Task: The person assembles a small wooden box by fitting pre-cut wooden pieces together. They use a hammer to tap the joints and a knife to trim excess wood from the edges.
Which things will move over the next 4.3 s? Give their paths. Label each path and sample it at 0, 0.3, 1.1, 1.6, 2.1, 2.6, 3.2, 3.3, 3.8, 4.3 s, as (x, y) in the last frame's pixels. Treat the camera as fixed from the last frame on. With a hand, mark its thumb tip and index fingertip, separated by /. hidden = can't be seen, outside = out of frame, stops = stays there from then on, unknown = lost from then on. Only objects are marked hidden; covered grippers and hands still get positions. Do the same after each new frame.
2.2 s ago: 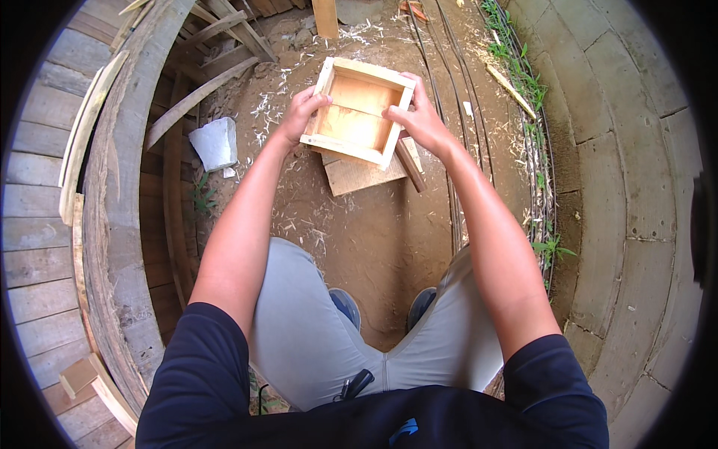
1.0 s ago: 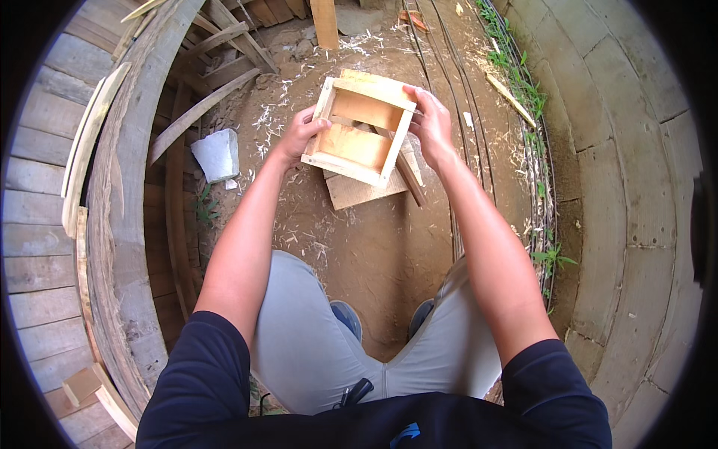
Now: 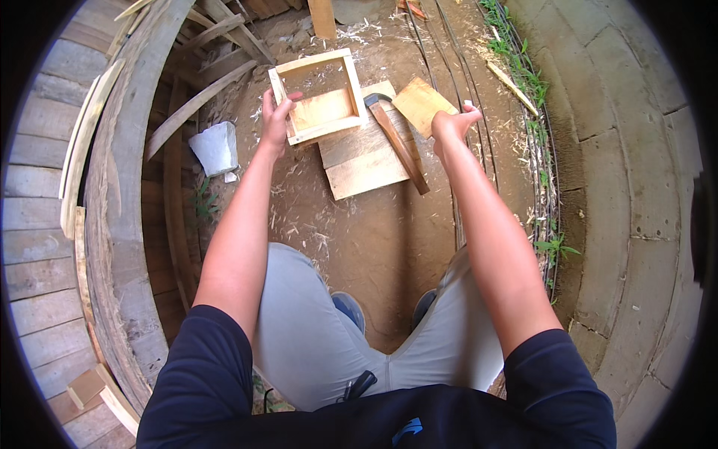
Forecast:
small wooden box frame: (317, 97) (311, 92) (342, 111) (342, 138) (344, 140) (350, 137) (346, 148) (346, 144) (367, 107) (398, 89)
thin rectangular wooden panel: (426, 108) (414, 122) (437, 151) stops
left hand: (292, 100)/(285, 86) (285, 96)/(276, 86) (313, 116)/(311, 91) (325, 159)/(314, 125) (331, 156)/(324, 145) (328, 148)/(326, 156) (328, 165)/(324, 155) (326, 158)/(324, 153) (339, 114)/(319, 97) (367, 101)/(344, 76)
right hand: (442, 115)/(453, 107) (433, 131)/(439, 125) (364, 130)/(379, 100) (371, 166)/(379, 116) (378, 162)/(382, 121) (379, 165)/(388, 125) (381, 176)/(387, 138) (380, 176)/(385, 136) (392, 149)/(392, 106) (425, 130)/(409, 102)

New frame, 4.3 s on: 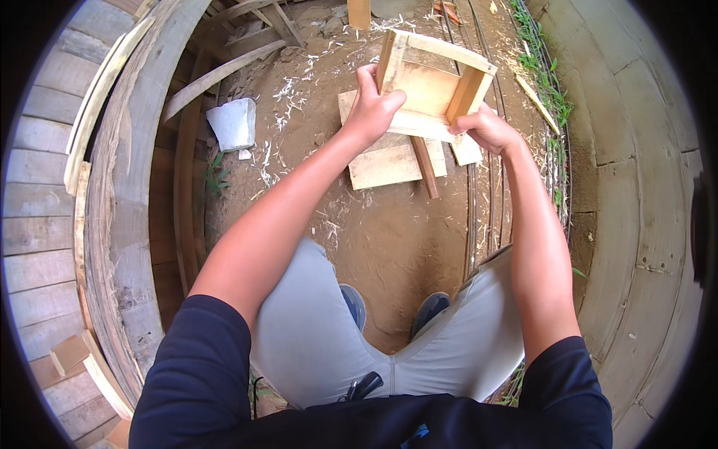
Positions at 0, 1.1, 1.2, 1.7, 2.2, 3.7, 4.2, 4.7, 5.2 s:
small wooden box frame: (432, 86) (410, 87) (411, 86) (403, 93) (388, 94) (383, 110) (383, 116) (384, 120) (383, 110)
left hand: (402, 93)/(380, 66) (386, 95)/(378, 79) (383, 89)/(371, 80) (377, 95)/(372, 103) (364, 96)/(362, 99) (360, 113)/(355, 112) (361, 117)/(355, 117) (359, 117)/(354, 123) (361, 107)/(359, 112)
right hand: (454, 130)/(440, 101) (443, 114)/(434, 94) (444, 113)/(434, 90) (432, 110)/(429, 97) (416, 92)/(412, 101) (408, 98)/(407, 108) (407, 99)/(407, 110) (406, 104)/(407, 111) (413, 99)/(407, 106)

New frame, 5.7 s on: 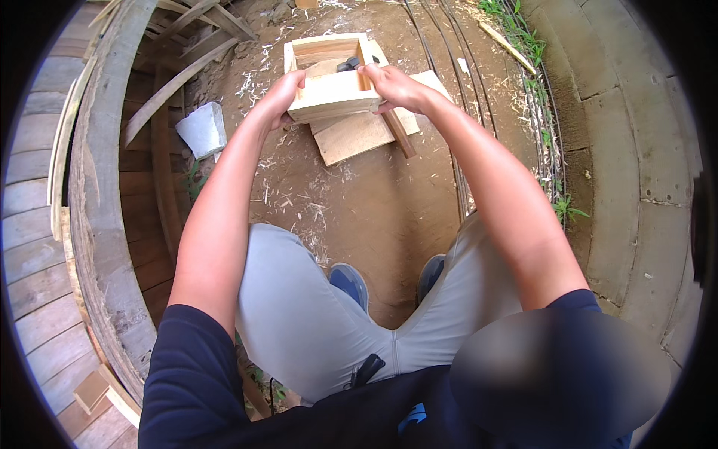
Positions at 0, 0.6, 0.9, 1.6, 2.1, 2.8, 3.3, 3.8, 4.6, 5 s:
small wooden box frame: (332, 79) (277, 62) (280, 49) (334, 73) (373, 112) (376, 108) (386, 97) (412, 88) (399, 95) (393, 88)
thin rectangular wooden panel: (432, 89) (428, 93) (429, 70) (413, 29) (386, 54) (385, 59) (393, 40) (410, 28) (398, 30) (393, 16)
left hand: (306, 80)/(308, 86) (257, 78)/(264, 88) (263, 68)/(263, 79) (300, 86)/(305, 82) (334, 105)/(345, 86) (337, 101)/(343, 81) (347, 93)/(342, 67) (372, 98)/(349, 53) (359, 98)/(344, 56) (352, 89)/(351, 61)
right hand: (364, 64)/(360, 72) (432, 107)/(455, 99) (435, 81)/(443, 76) (441, 51)/(455, 37) (438, 51)/(426, 51) (440, 55)/(425, 57) (452, 41)/(429, 43) (490, 34)/(449, 30) (466, 29)/(434, 32) (424, 45)/(433, 25)

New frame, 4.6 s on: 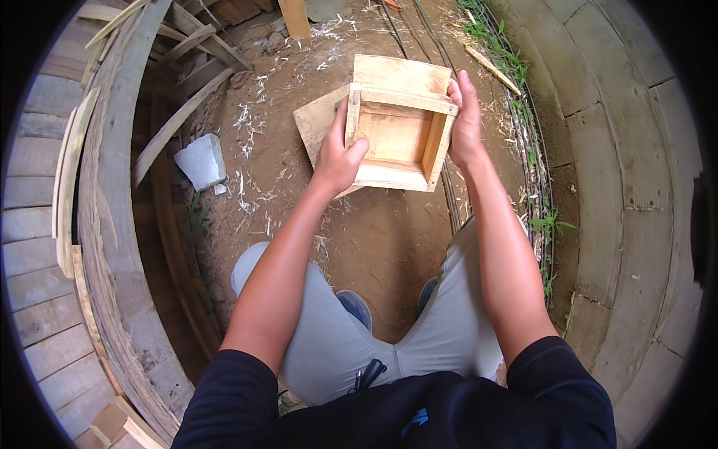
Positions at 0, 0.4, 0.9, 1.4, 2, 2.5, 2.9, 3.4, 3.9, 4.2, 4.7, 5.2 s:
small wooden box frame: (398, 138) (393, 133) (386, 132) (383, 130) (394, 129) (392, 129) (392, 128) (394, 129) (392, 129) (383, 137) stops
thin rectangular wooden panel: (402, 83) (397, 78) (394, 74) (395, 71) (396, 74) (394, 77) (391, 77) (392, 80) (392, 79) (381, 87) stops
left hand: (362, 142)/(346, 99) (356, 134)/(353, 105) (356, 135)/(349, 110) (344, 141)/(333, 116) (358, 132)/(350, 99) (354, 128)/(349, 104) (359, 129)/(352, 99) (359, 132)/(355, 103) (355, 107)/(355, 99) (333, 93)/(352, 105) (335, 95)/(352, 108) (338, 94)/(357, 103)
right hand: (461, 74)/(429, 73) (423, 95)/(429, 69) (413, 97)/(427, 75) (412, 98)/(425, 74) (427, 90)/(429, 75) (421, 88)/(428, 77) (421, 88)/(421, 83) (413, 105)/(417, 93) (418, 104)/(418, 96) (408, 108)/(411, 99) (407, 105)/(410, 108) (409, 106)/(412, 110)

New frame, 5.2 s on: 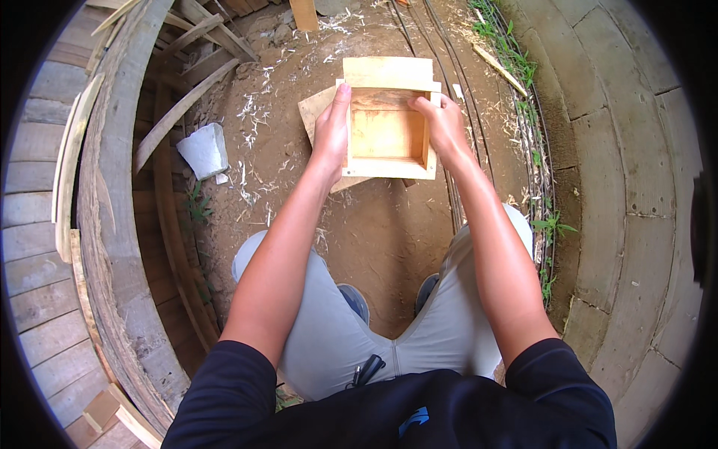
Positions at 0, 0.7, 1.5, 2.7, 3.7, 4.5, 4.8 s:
small wooden box frame: (388, 129) (388, 129) (388, 144) (384, 153) stops
thin rectangular wooden panel: (388, 81) (387, 80) (384, 103) (382, 128) (377, 136) stops
left hand: (343, 85)/(362, 96) (337, 81)/(354, 82) (352, 99)/(353, 119) (355, 106)/(364, 122) (350, 116)/(358, 129) stops
right hand: (414, 100)/(416, 105) (414, 99)/(418, 100) (414, 91)/(415, 103) (409, 99)/(412, 113) (402, 110)/(408, 117) (403, 105)/(410, 124) (404, 105)/(411, 123)

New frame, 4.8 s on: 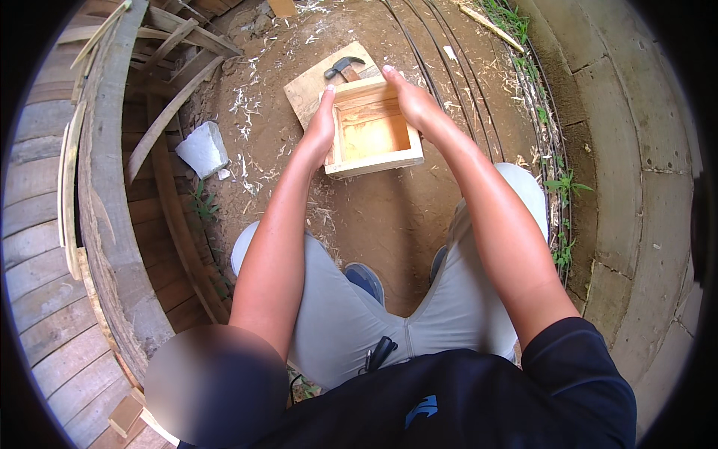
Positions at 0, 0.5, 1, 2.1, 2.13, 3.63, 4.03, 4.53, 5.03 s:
small wooden box frame: (372, 128) (373, 127) (374, 124) (369, 106) (368, 106) (372, 110) (372, 107) (368, 97) (386, 90)
thin rectangular wooden panel: (365, 103) (365, 100) (366, 97) (361, 56) (361, 56) (364, 68) (363, 61) (359, 40) (373, 36)
left hand: (330, 87)/(342, 100) (333, 83)/(343, 96) (333, 81)/(344, 94) (321, 66)/(331, 80) (321, 65)/(331, 80) (329, 69)/(344, 95) (324, 67)/(335, 85) (338, 65)/(328, 65) (365, 66)/(323, 64)
right hand: (386, 71)/(400, 90) (387, 69)/(402, 90) (389, 66)/(404, 88) (396, 48)/(400, 75) (396, 48)/(400, 76) (394, 53)/(403, 85) (395, 51)/(401, 79) (412, 47)/(400, 50) (441, 46)/(419, 42)

